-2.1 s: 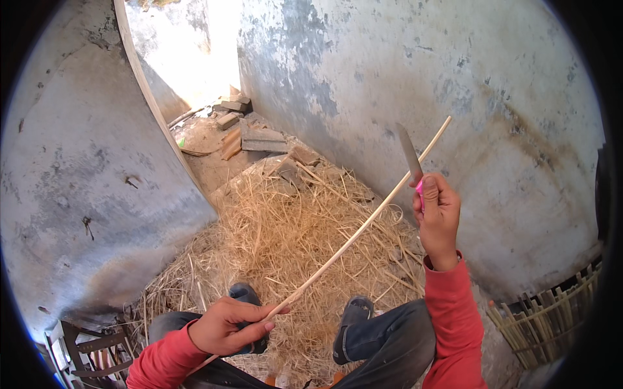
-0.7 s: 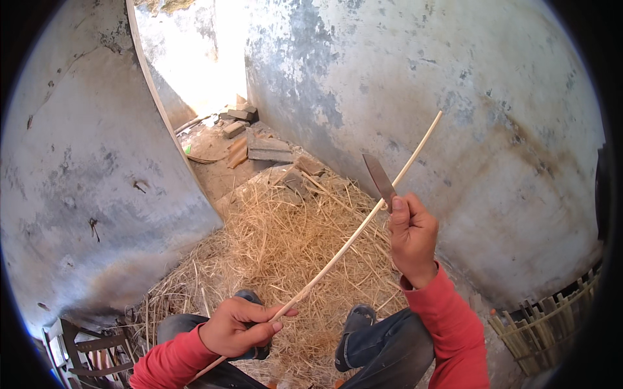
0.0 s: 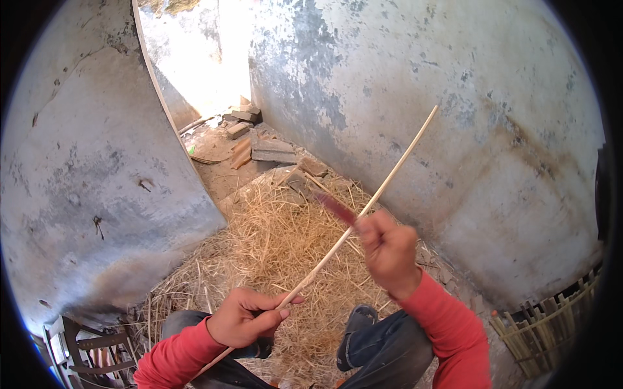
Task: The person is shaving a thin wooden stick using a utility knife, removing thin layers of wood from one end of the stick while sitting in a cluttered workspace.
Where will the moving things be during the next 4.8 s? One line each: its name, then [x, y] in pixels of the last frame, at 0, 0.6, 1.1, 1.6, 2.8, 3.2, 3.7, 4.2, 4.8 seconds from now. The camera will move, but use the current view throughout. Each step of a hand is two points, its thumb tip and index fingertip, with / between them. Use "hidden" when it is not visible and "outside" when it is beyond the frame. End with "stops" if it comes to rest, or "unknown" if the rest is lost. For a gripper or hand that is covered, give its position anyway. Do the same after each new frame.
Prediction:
thin wooden stick: [333, 251] [335, 252] [344, 252] [346, 254] [350, 259] [341, 247] [376, 265] [355, 244] [343, 247]
knife with pink handle: [350, 219] [366, 205] [396, 177] [403, 172] [413, 179] [362, 225] [469, 162] [452, 176] [383, 203]
left hand: [287, 317]/[302, 303] [287, 320]/[301, 309] [286, 323]/[302, 309] [286, 324]/[302, 311] [278, 331]/[296, 302] [273, 327]/[292, 299] [272, 344]/[294, 316] [268, 326]/[289, 301] [280, 319]/[299, 292]
right hand: [373, 214]/[373, 223] [378, 207]/[381, 220] [402, 180]/[403, 193] [405, 179]/[406, 192] [406, 194]/[410, 216] [365, 233]/[380, 243] [462, 168]/[458, 189] [464, 179]/[443, 192] [389, 210]/[382, 232]

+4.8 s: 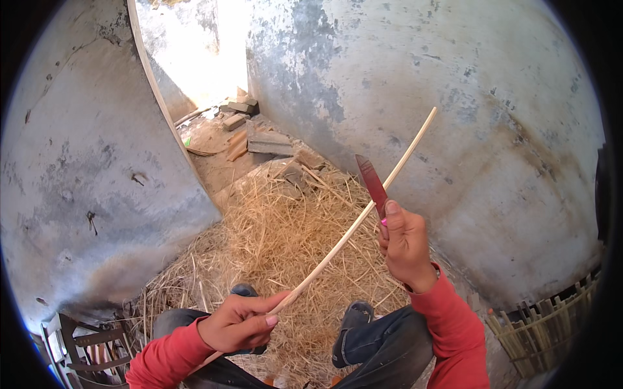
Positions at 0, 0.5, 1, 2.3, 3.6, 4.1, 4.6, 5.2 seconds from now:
thin wooden stick: [338, 246] [333, 243] [324, 241] [307, 240] [320, 254] [320, 253] [320, 252] [315, 257]
knife with pink handle: [381, 201] [345, 229] [308, 255] [348, 207] [320, 245] [304, 258] [310, 256] [313, 265]
left hand: [273, 321]/[292, 293] [278, 308]/[296, 284] [283, 292]/[304, 269] [265, 288]/[287, 270] [287, 301]/[300, 274] [286, 300]/[303, 274] [289, 297]/[304, 272] [298, 296]/[301, 267]
right hand: [387, 208]/[379, 231] [358, 232]/[350, 249] [319, 255]/[310, 273] [351, 228]/[348, 231] [330, 247]/[328, 258] [314, 261]/[317, 277] [321, 252]/[325, 283] [314, 275]/[323, 270]

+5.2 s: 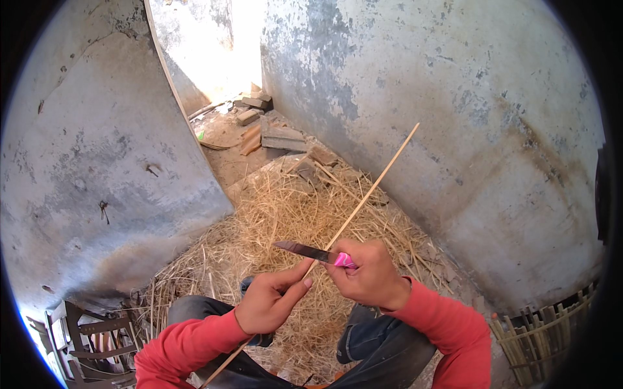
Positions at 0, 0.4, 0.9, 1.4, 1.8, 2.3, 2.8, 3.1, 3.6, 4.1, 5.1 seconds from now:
thin wooden stick: [327, 249] [289, 230] [347, 242] [350, 246] [341, 248] [332, 247] [327, 241] [317, 248] [323, 254] [327, 251] [328, 250]
knife with pink handle: [325, 257] [357, 223] [404, 205] [407, 188] [363, 219] [306, 267] [347, 236] [334, 254] [393, 184] [334, 230] [352, 230]
left hand: [309, 287]/[313, 259] [276, 265]/[285, 240] [299, 293]/[318, 276] [297, 293]/[316, 301] [297, 291]/[302, 309] [297, 281]/[304, 299] [298, 279]/[308, 293] [302, 277]/[307, 286] [302, 289]/[308, 266] [308, 288]/[312, 267] [309, 286]/[314, 265]
right hand: [325, 266]/[335, 262] [334, 250]/[344, 238] [370, 218]/[369, 224] [411, 192]/[399, 208] [371, 220]/[365, 235] [319, 266]/[316, 283] [326, 258]/[328, 260] [319, 269]/[331, 270] [395, 194]/[388, 213] [342, 233]/[348, 254] [339, 242]/[346, 259]

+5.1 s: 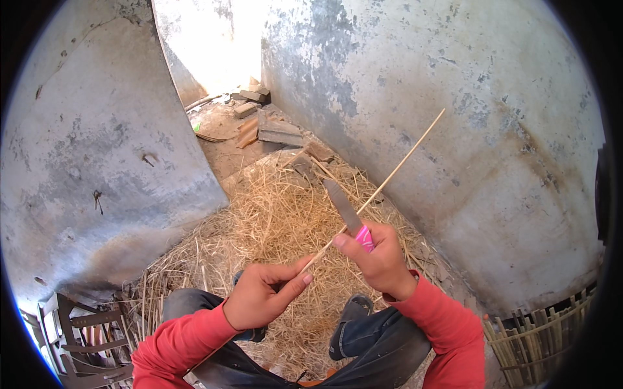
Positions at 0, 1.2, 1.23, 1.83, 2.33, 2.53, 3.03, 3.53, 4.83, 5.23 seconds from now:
thin wooden stick: [329, 244] [337, 239] [337, 239] [338, 243] [343, 237] [343, 237] [345, 240] [347, 235] [339, 240] [339, 238]
knife with pink handle: [354, 225] [324, 243] [324, 242] [375, 214] [394, 202] [406, 188] [376, 203] [354, 219] [342, 227] [341, 225]
left hand: [309, 281]/[314, 259] [308, 281]/[318, 269] [308, 281]/[318, 269] [309, 283]/[322, 270] [310, 282]/[322, 270] [307, 283]/[321, 273] [308, 286]/[321, 278] [307, 279]/[325, 277] [310, 280]/[325, 275] [304, 277]/[322, 279]
right hand: [342, 236]/[347, 254] [334, 245]/[333, 260] [333, 246]/[332, 262] [345, 233]/[350, 231] [367, 223]/[362, 223] [406, 193]/[391, 210] [384, 208]/[373, 225] [360, 224]/[352, 239] [354, 229]/[349, 238] [348, 232]/[343, 244]

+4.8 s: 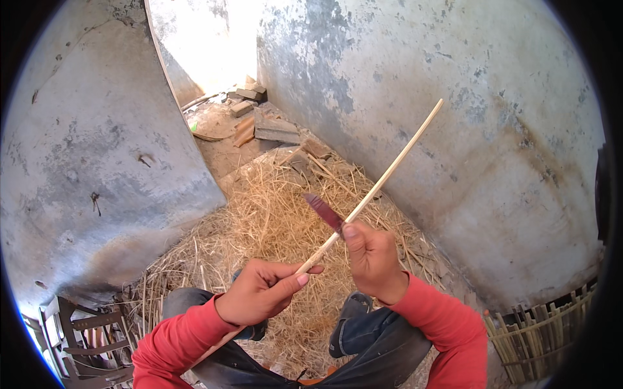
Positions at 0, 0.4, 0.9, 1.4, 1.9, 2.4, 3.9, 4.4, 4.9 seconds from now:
thin wooden stick: [334, 237] [334, 235] [334, 234] [335, 229] [316, 243] [318, 242] [332, 256] [331, 258] [329, 253]
knife with pink handle: [337, 224] [336, 222] [326, 236] [339, 220] [336, 246] [344, 231] [399, 197] [390, 189] [358, 215]
left hand: [306, 278]/[321, 273] [300, 275]/[318, 276] [299, 273]/[320, 276] [300, 272]/[319, 272] [299, 274]/[303, 255] [302, 274]/[306, 252] [308, 292]/[322, 265] [301, 294]/[318, 272] [301, 290]/[317, 270]
right hand: [349, 226]/[345, 235] [343, 229]/[338, 242] [335, 241]/[333, 251] [343, 232]/[333, 256] [326, 258]/[334, 260] [323, 254]/[330, 244] [371, 211]/[372, 222] [398, 193]/[387, 209] [367, 218]/[360, 233]

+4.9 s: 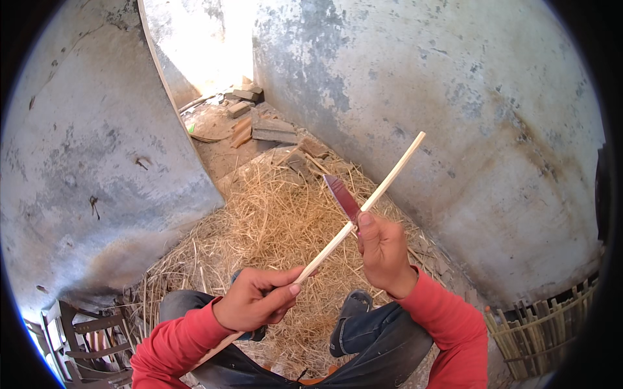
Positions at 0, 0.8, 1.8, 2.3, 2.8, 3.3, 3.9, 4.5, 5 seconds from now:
thin wooden stick: [324, 253] [324, 247] [323, 248] [322, 244] [325, 251] [320, 250] [312, 244] [302, 244] [321, 260]
knife with pink handle: [353, 214] [378, 190] [313, 243] [346, 219] [372, 197] [314, 245] [339, 237] [352, 214] [389, 185]
left hand: [297, 291]/[313, 270] [298, 283]/[314, 266] [301, 284]/[314, 264] [302, 282]/[313, 259] [302, 285]/[318, 270] [303, 278]/[317, 270] [299, 275]/[309, 254] [292, 270]/[302, 250] [302, 291]/[314, 269]
right hand: [362, 217]/[355, 232] [384, 195]/[375, 213] [323, 249]/[324, 259] [355, 221]/[345, 247] [385, 198]/[375, 220] [323, 248]/[322, 258] [321, 254]/[323, 260] [337, 234]/[340, 236] [396, 189]/[381, 206]

